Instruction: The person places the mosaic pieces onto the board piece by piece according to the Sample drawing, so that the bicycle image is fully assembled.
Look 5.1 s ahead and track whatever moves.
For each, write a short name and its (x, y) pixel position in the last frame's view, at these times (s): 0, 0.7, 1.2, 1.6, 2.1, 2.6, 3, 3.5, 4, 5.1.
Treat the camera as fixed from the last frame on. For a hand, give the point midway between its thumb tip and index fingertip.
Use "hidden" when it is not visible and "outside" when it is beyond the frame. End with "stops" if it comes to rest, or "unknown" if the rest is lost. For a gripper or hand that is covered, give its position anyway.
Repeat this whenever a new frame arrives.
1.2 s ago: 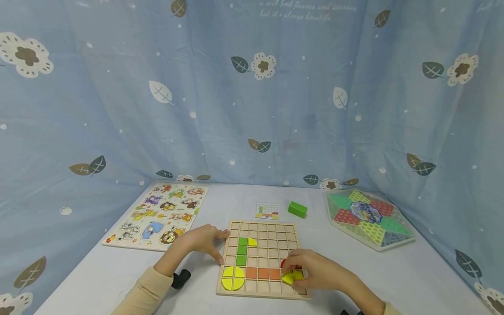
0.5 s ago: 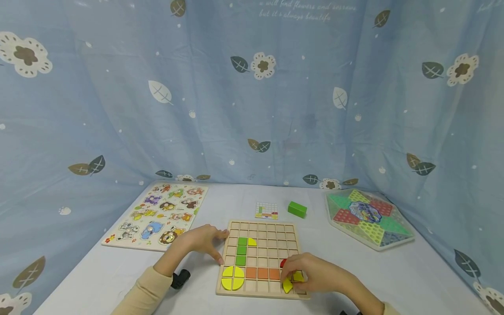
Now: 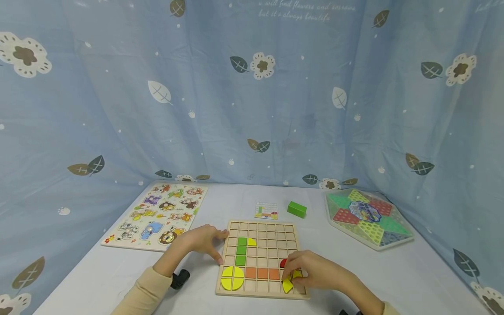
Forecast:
yellow quarter-circle mosaic piece: hidden hidden hidden hidden (338, 280) (338, 280) (331, 278) (326, 278) (311, 279) (299, 286)
right hand: (286, 286) (282, 291) (286, 291) (299, 282) (333, 285) (336, 287) (330, 284) (324, 283) (309, 285) (295, 292)

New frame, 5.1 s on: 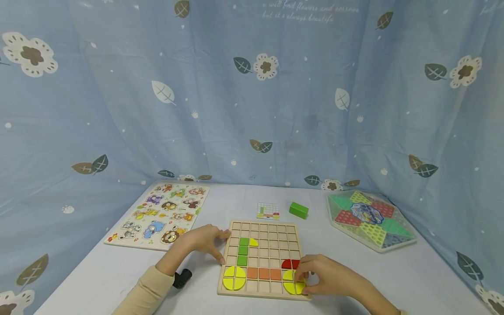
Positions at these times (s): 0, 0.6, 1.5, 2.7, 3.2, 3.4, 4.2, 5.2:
small dark blue mosaic piece: hidden hidden (350, 278) (353, 280) (352, 282) (349, 281) (296, 276) hidden
right hand: (297, 293) (318, 285) (351, 284) (354, 285) (354, 286) (351, 285) (295, 282) unknown

